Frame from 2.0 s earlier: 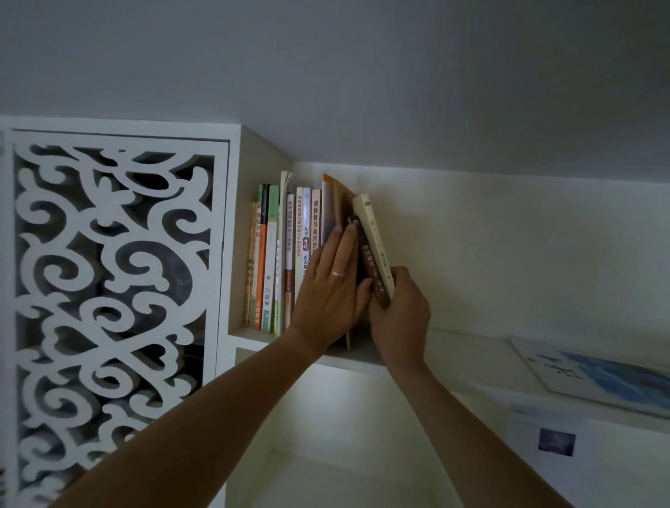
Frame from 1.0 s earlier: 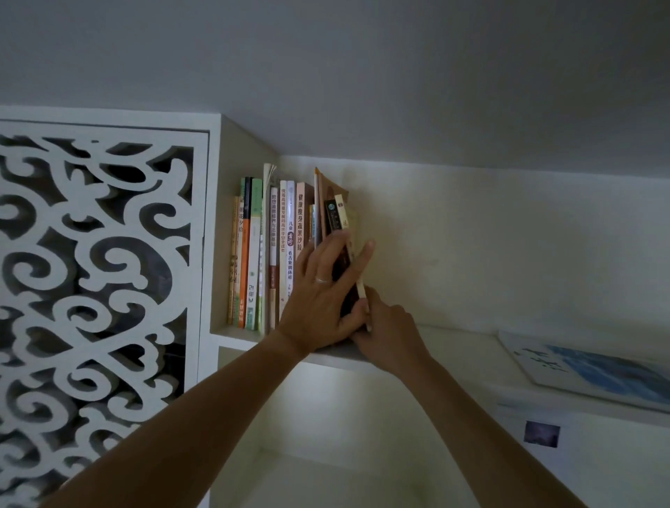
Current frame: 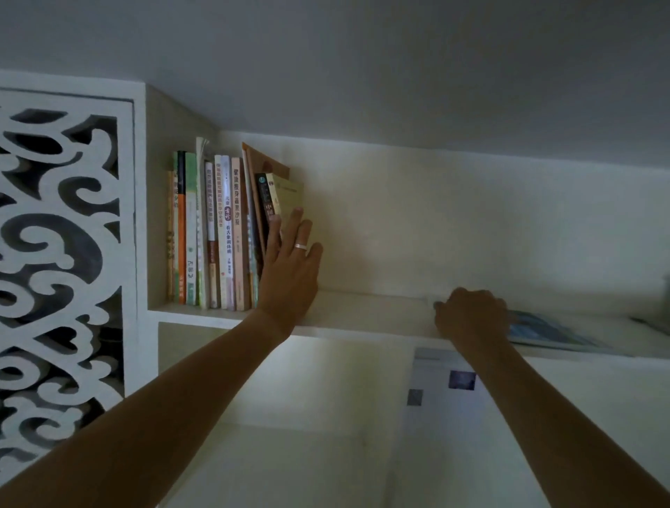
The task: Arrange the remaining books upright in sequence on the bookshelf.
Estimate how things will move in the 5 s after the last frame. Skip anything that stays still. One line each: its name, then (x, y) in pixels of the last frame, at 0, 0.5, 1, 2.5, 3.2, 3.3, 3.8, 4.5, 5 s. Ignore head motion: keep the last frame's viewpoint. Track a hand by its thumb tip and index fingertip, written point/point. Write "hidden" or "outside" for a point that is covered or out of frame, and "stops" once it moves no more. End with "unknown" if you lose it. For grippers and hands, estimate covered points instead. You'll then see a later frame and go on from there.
magazine with blue landscape cover: (529, 329) (400, 318) (313, 244) (291, 218) (289, 221) (289, 223) (293, 218) (340, 226) (298, 233)
thin brown and white booklets: (254, 204) (254, 204) (254, 204) (255, 197) (250, 203) (256, 210) (221, 145) (284, 225) (282, 227)
left hand: (306, 264)/(307, 253) (381, 342)/(381, 321) (309, 242)/(315, 206) (270, 256)/(259, 237) (278, 257)/(263, 237) (276, 259)/(261, 237) (282, 245)/(253, 205) (299, 250)/(280, 230) (312, 249)/(294, 235)
right hand: (443, 300)/(455, 307) (377, 357)/(382, 319) (313, 269)/(315, 260) (290, 276)/(299, 242) (277, 283)/(294, 247) (277, 286)/(298, 251) (306, 267)/(297, 281) (341, 280)/(336, 281) (298, 332)/(307, 280)

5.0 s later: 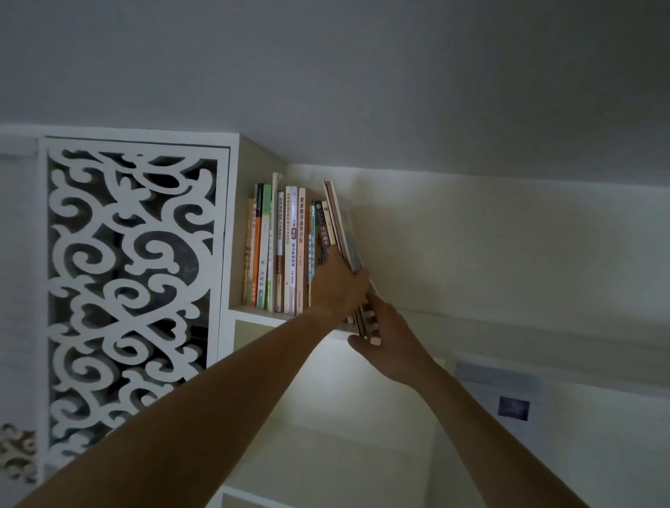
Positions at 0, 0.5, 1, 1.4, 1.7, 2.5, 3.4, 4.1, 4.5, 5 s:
pair of dark and cream paperbacks: (326, 233) (326, 233) (326, 233) (326, 233) (326, 233) (326, 257) (328, 258) (329, 257) (349, 259) (353, 258)
magazine with blue landscape cover: (351, 251) (339, 251) (313, 253) (258, 249) (227, 246) (211, 226) (211, 222) (209, 222) (232, 214) (248, 229)
thin brown and white booklets: (339, 246) (327, 246) (287, 235) (231, 231) (204, 229) (201, 217) (201, 214) (199, 215) (223, 202) (240, 220)
magazine with woman portrait cover: (273, 241) (273, 241) (273, 241) (273, 241) (273, 241) (270, 227) (275, 223) (274, 223) (297, 223) (297, 226)
row of colorful books: (281, 250) (281, 250) (281, 250) (281, 250) (281, 250) (277, 242) (282, 243) (282, 242) (305, 243) (305, 244)
left hand: (362, 265)/(346, 253) (347, 260)/(336, 244) (299, 250)/(299, 236) (241, 254)/(241, 242) (208, 252)/(196, 220) (205, 248)/(186, 213) (204, 238)/(201, 231) (203, 240)/(199, 229) (231, 229)/(216, 207) (249, 245)/(229, 223)
right hand: (346, 336)/(356, 292) (333, 341)/(343, 295) (347, 267)/(342, 268) (330, 289)/(343, 282) (286, 278)/(332, 250) (244, 264)/(312, 233) (245, 252)/(306, 224) (244, 252)/(302, 219) (268, 251)/(320, 217) (270, 260)/(318, 218)

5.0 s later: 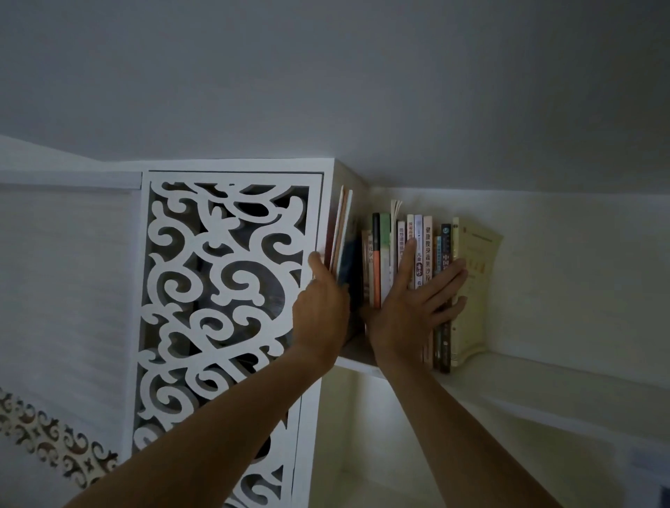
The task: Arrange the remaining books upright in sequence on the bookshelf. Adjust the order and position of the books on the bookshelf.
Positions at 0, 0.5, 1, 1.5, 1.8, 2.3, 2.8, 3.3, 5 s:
pair of dark and cream paperbacks: (463, 295) (458, 292) (452, 289) (457, 273) (460, 274) (466, 280) (482, 280) (468, 286) (468, 286)
magazine with blue landscape cover: (344, 262) (357, 252) (346, 258) stops
thin brown and white booklets: (335, 251) (349, 247) (334, 248) (333, 246) (334, 246) (336, 253) stops
magazine with woman portrait cover: (395, 257) (392, 257) (391, 262) (402, 275) (403, 277) (402, 279) (406, 274) (404, 283) (391, 312)
left hand: (341, 279)/(320, 253) (373, 291)/(355, 262) (366, 290)/(361, 259) (372, 286)/(362, 254) (373, 288)/(359, 257) (375, 295)/(354, 259) (400, 313)/(414, 294) (389, 305)/(407, 297) (368, 292)/(346, 291)
right hand: (359, 294)/(419, 248) (365, 296)/(416, 253) (365, 295)/(416, 254) (389, 314)/(455, 260) (389, 315)/(456, 259) (405, 302)/(452, 263) (406, 307)/(451, 264) (404, 313)/(448, 265) unknown

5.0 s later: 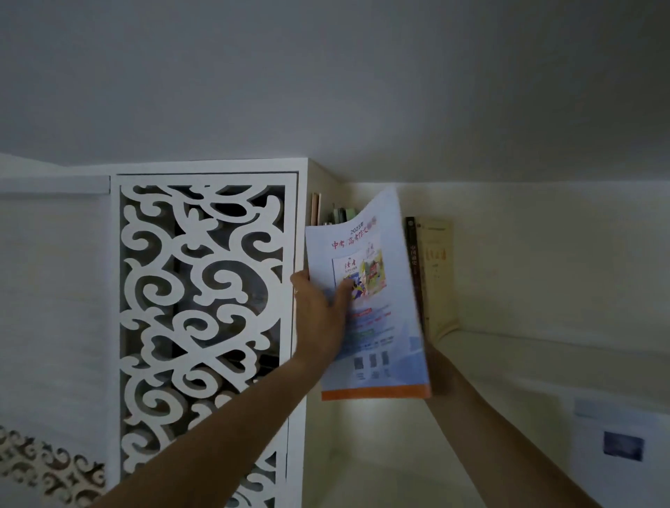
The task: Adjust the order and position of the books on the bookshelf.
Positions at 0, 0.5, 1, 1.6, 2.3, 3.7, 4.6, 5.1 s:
magazine with woman portrait cover: (368, 299) (358, 299) (341, 275) (290, 269) (291, 269) (291, 269) (301, 261) (301, 276)
row of colorful books: (341, 216) hidden hidden (366, 272) (364, 273) (364, 270) (377, 271) (377, 271)

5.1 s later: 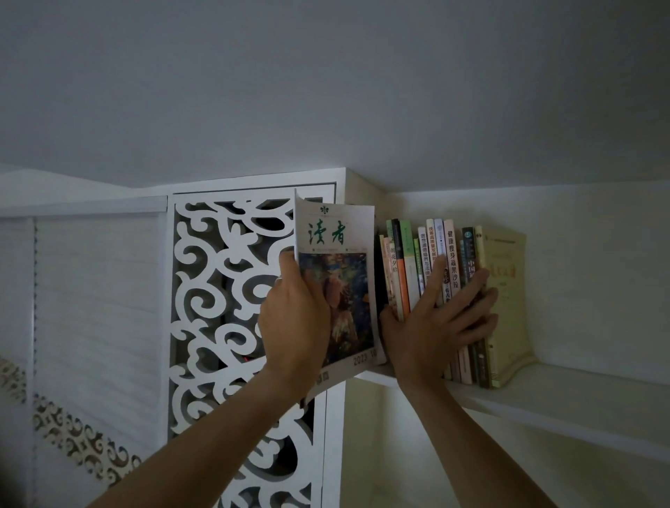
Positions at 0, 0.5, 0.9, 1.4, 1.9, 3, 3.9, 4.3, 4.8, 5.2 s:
pair of dark and cream paperbacks: (494, 306) (508, 306) (501, 294) (468, 287) (450, 283) (448, 272) (470, 285) (475, 303) stops
magazine with blue landscape cover: hidden hidden (356, 245) (356, 245) (356, 245) (356, 245) (365, 271) (367, 281) stops
thin brown and white booklets: hidden hidden (351, 241) (351, 241) (351, 241) (352, 252) (355, 261) (355, 261) (345, 269) (348, 265)
magazine with woman portrait cover: (335, 293) (367, 280) (367, 259) (366, 255) (364, 253) (366, 261) (371, 274) (373, 284) stops
left hand: (317, 273)/(303, 268) (353, 266)/(347, 265) (384, 288)/(369, 260) (393, 289)/(366, 256) (393, 293)/(378, 257) (395, 297)/(380, 276) (365, 288)/(372, 285) (368, 296)/(363, 289) (341, 304)/(337, 297) (341, 302)/(339, 294)
right hand: (387, 304)/(450, 264) (388, 304)/(458, 266) (402, 293)/(455, 268) (391, 310)/(452, 269) (392, 330)/(450, 270) (417, 339)/(494, 289) (418, 341)/(494, 292) (417, 339)/(486, 284) (424, 331)/(488, 285) (399, 315)/(431, 282)

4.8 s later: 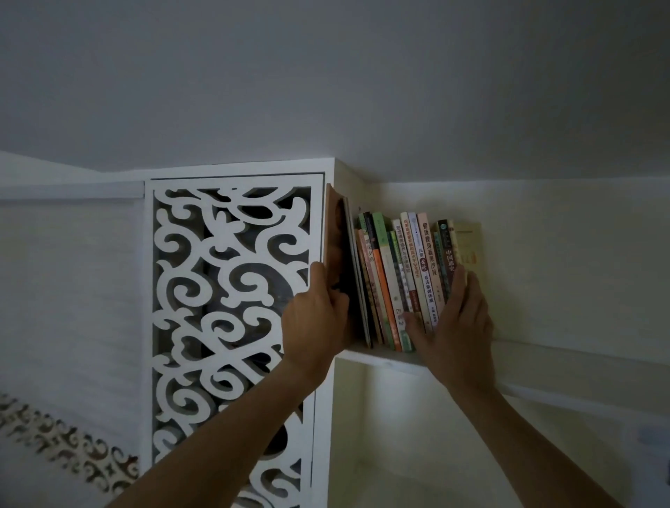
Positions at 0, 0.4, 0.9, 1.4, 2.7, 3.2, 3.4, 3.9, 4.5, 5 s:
magazine with blue landscape cover: (355, 272) (355, 272) (352, 262) (354, 260) (354, 251) (357, 265) (357, 260) (350, 253) (346, 250) (344, 248)
thin brown and white booklets: (334, 257) (337, 253) (340, 256) (331, 248) (325, 246) (343, 254) (346, 255) (344, 251) (340, 248) (339, 245)
magazine with woman portrait cover: (360, 274) (360, 274) (357, 264) (359, 262) (359, 253) (361, 267) (361, 262) (355, 255) (351, 252) (349, 250)
left hand: (331, 291)/(327, 284) (330, 289)/(329, 281) (346, 292)/(347, 293) (318, 290)/(311, 258) (313, 282)/(318, 262) (352, 286)/(348, 283) (355, 283)/(354, 278) (362, 281)/(359, 270) (375, 290)/(362, 273) (374, 286)/(357, 265)
right hand: (407, 315)/(465, 271) (385, 300)/(415, 268) (346, 324)/(356, 294) (343, 313)/(362, 301) (347, 310)/(348, 283) (409, 297)/(407, 285) (438, 285)/(465, 268) (434, 290)/(465, 270) (402, 310)/(470, 265) (405, 308)/(471, 266)

